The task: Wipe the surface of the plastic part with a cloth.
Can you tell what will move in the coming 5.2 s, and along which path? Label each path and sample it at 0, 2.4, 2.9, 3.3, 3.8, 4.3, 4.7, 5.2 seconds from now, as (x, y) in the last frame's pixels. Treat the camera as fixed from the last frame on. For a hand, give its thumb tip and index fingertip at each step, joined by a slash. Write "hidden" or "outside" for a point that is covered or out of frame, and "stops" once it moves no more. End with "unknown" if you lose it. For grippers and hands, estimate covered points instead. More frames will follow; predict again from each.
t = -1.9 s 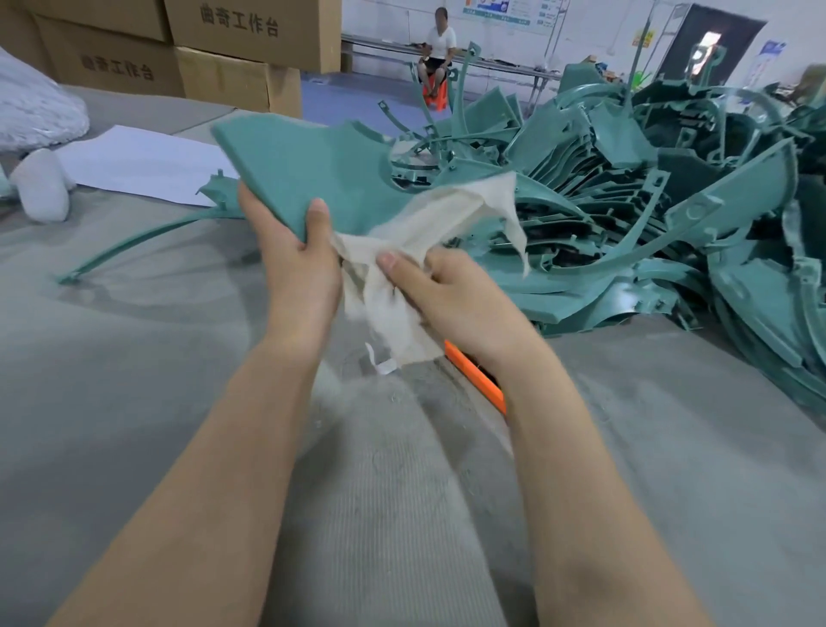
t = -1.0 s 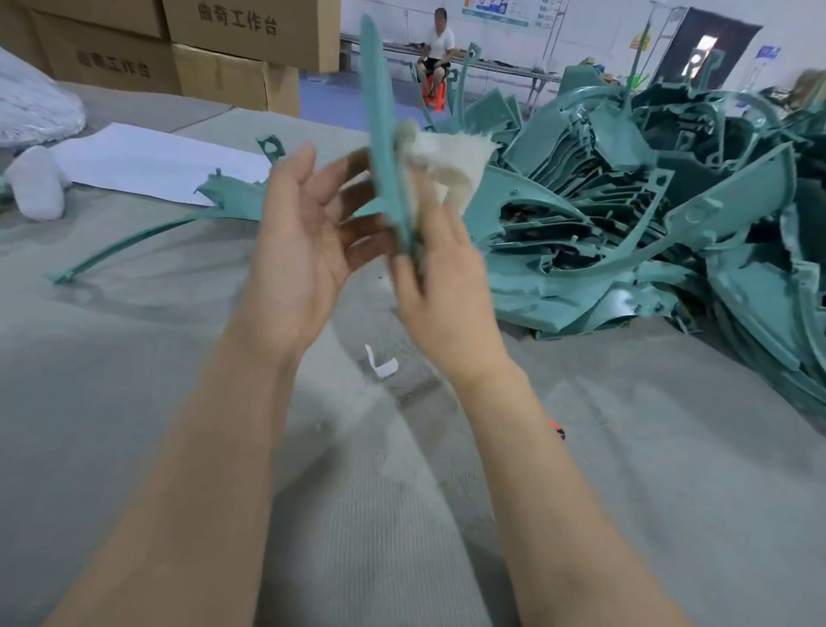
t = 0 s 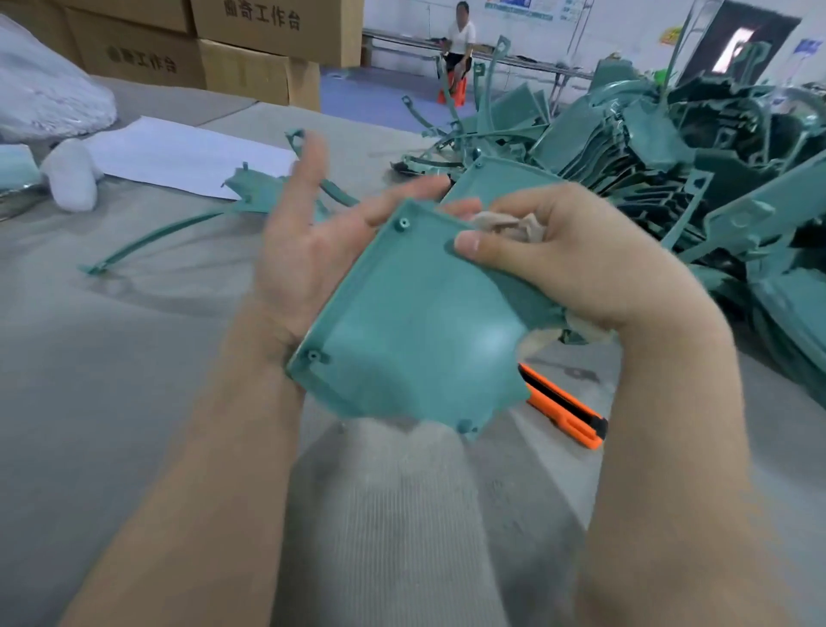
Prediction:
teal plastic panel with curved arm: (426, 323) hidden (383, 190) (339, 173) (464, 254) (417, 229) (403, 305) (410, 194)
off-white cloth: (514, 229) (319, 198) (395, 250) (382, 200) (526, 267) (589, 258) (524, 266) (525, 255)
right hand: (443, 243)/(458, 264) (323, 239)/(314, 193) (413, 268)/(398, 256) (390, 239)/(382, 210) (529, 238)/(530, 272) (639, 215)/(643, 208) (493, 239)/(498, 257) (516, 205)/(513, 228)

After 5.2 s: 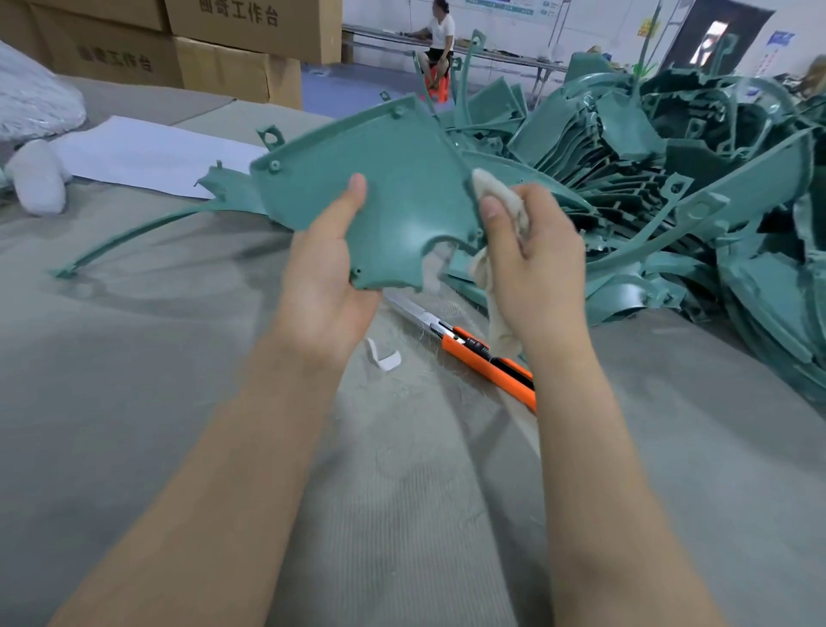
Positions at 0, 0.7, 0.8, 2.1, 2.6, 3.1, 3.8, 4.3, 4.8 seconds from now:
teal plastic panel with curved arm: (381, 187) (334, 180) (345, 188) (279, 203) (288, 201) (287, 160) outside hidden hidden
off-white cloth: (494, 246) (529, 231) (452, 276) (474, 253) (491, 218) (519, 270) (355, 348) stops
left hand: (370, 188)/(380, 174) (308, 171)/(313, 159) (317, 184)/(318, 178) (254, 201)/(253, 190) (266, 200)/(266, 191) (252, 163)/(262, 152) outside unknown
right hand: (485, 196)/(483, 219) (557, 195)/(569, 161) (474, 219)/(455, 186) (505, 253)/(486, 239) (484, 239)/(492, 224) (567, 231)/(548, 259) (263, 112)/(272, 173) unknown

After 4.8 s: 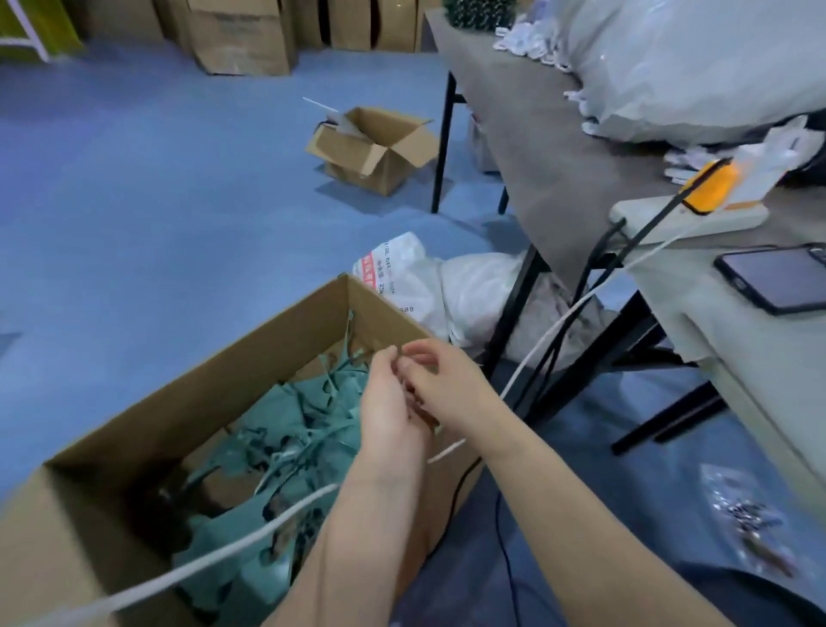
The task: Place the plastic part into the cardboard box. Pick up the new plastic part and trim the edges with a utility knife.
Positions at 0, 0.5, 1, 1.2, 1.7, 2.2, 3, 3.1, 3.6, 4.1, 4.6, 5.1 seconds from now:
left hand: (398, 349)/(424, 352) outside outside outside outside unknown
right hand: (394, 360)/(392, 350) outside unknown

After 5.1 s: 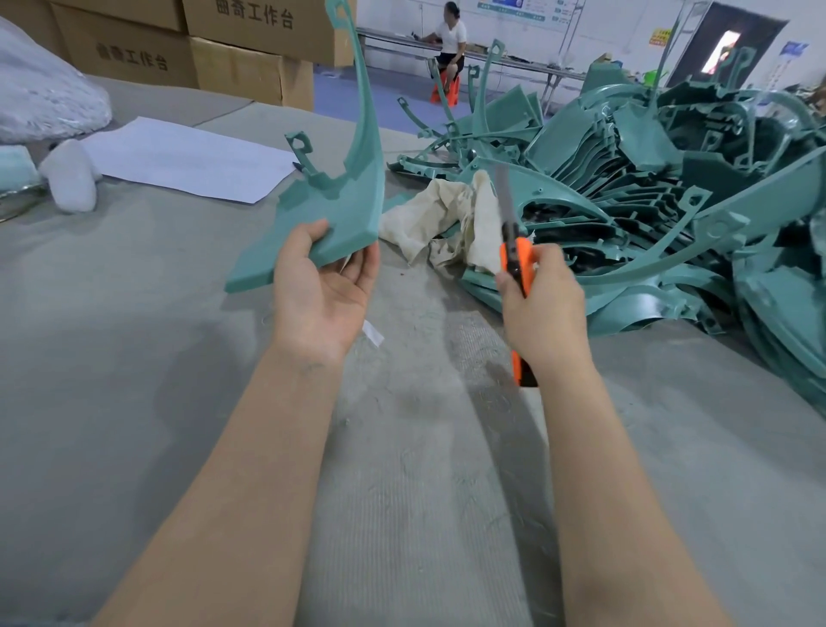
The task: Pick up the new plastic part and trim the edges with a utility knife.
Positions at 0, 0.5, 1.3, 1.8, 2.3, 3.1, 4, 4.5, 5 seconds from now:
teal plastic panel with curved arm: (325, 217) (371, 226) (416, 223) (356, 254) (353, 264) (343, 264) (349, 265) (340, 259) (332, 263)
orange utility knife: (518, 278) (536, 260) (583, 272) (535, 271) (567, 263) (556, 261) (454, 278) (545, 260) (530, 266)
left hand: (339, 222)/(341, 213) (370, 232)/(375, 221) (357, 166)/(417, 202) (404, 256)/(403, 251) (380, 263)/(382, 260) (356, 268)/(356, 261) (364, 260)/(365, 255) (360, 259)/(356, 253) (348, 263)/(350, 257)
right hand: (499, 267)/(516, 255) (536, 235)/(530, 235) (550, 254)/(571, 260) (512, 229)/(510, 255) (573, 212)/(564, 277) (554, 218)/(545, 284) (428, 261)/(459, 311) (546, 222)/(530, 277) (521, 227)/(533, 290)

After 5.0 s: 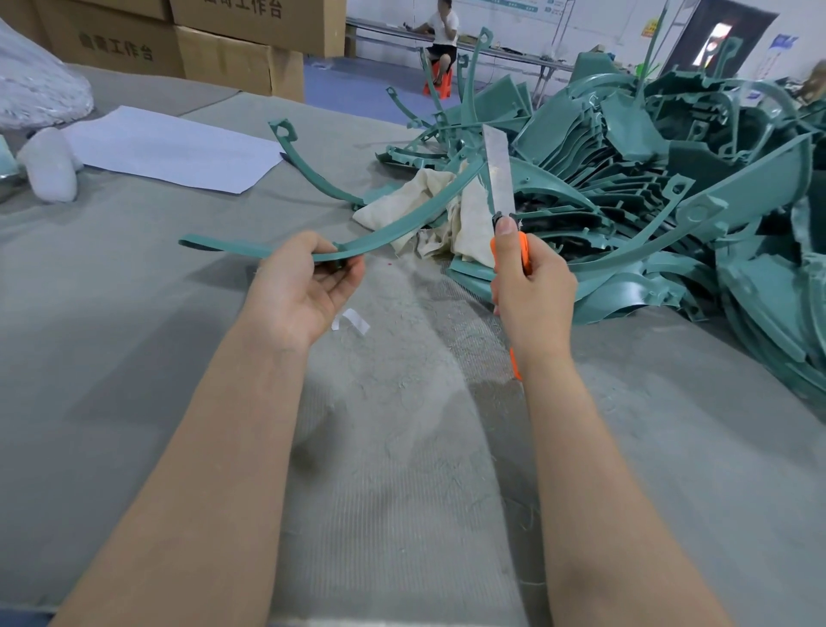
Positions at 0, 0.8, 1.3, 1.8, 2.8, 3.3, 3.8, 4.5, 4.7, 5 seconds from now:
teal plastic panel with curved arm: (316, 251) (319, 250) (321, 249) (324, 248) (320, 215) (331, 213) (305, 228) (324, 245) (327, 243) (319, 247)
orange utility knife: (511, 252) (485, 253) (469, 255) (418, 275) (511, 244) (538, 246) (526, 263) (556, 234) (545, 238) (529, 244)
left hand: (332, 252)/(333, 245) (342, 240)/(344, 235) (343, 235)/(345, 233) (339, 234)/(343, 233) (374, 232)/(363, 205) (386, 231)/(379, 210) (349, 229)/(336, 218) (355, 241)/(356, 234) (356, 244)/(357, 238) (346, 247)/(343, 238)
right hand: (503, 213)/(516, 277) (472, 224)/(490, 283) (452, 228)/(475, 285) (390, 259)/(430, 306) (460, 226)/(462, 258) (491, 244)/(488, 252) (482, 259)/(492, 269) (554, 194)/(539, 243) (540, 201)/(531, 251) (522, 204)/(516, 256)

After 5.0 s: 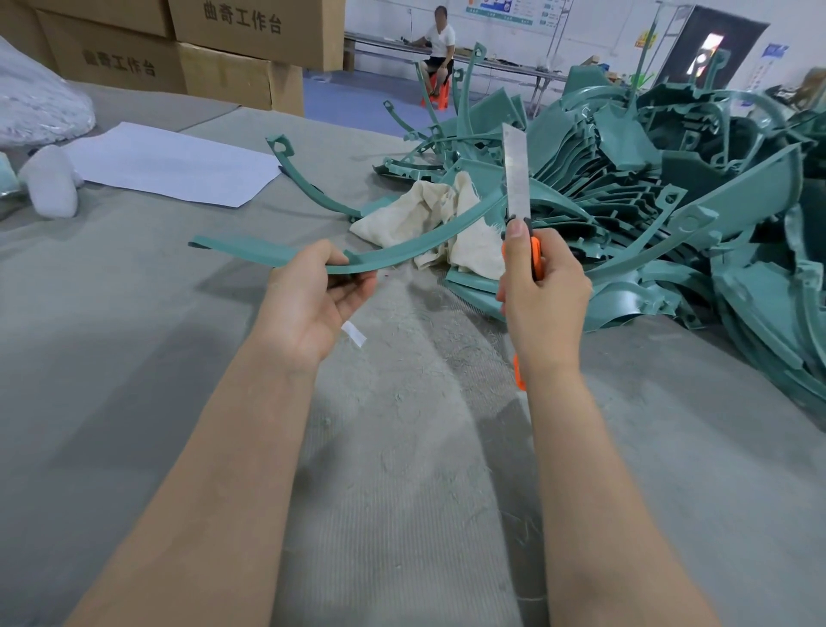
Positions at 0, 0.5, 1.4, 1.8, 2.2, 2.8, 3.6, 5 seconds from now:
teal plastic panel with curved arm: (316, 261) (321, 263) (328, 260) (326, 260) (416, 197) (401, 260) (387, 264) (373, 243)
orange utility knife: (525, 256) (440, 274) (428, 275) (467, 260) (570, 273) (567, 251) (531, 263) (447, 277)
left hand: (343, 261)/(340, 252) (346, 258)/(346, 252) (351, 247)/(351, 243) (362, 240)/(365, 237) (416, 288)/(435, 238) (364, 256)/(365, 253) (349, 262)/(361, 261) (341, 252)/(355, 248)
right hand: (517, 217)/(512, 268) (415, 253)/(429, 286) (400, 256)/(422, 291) (430, 221)/(436, 260) (542, 235)/(559, 251) (589, 205)/(547, 249) (527, 217)/(522, 276) (427, 247)/(448, 300)

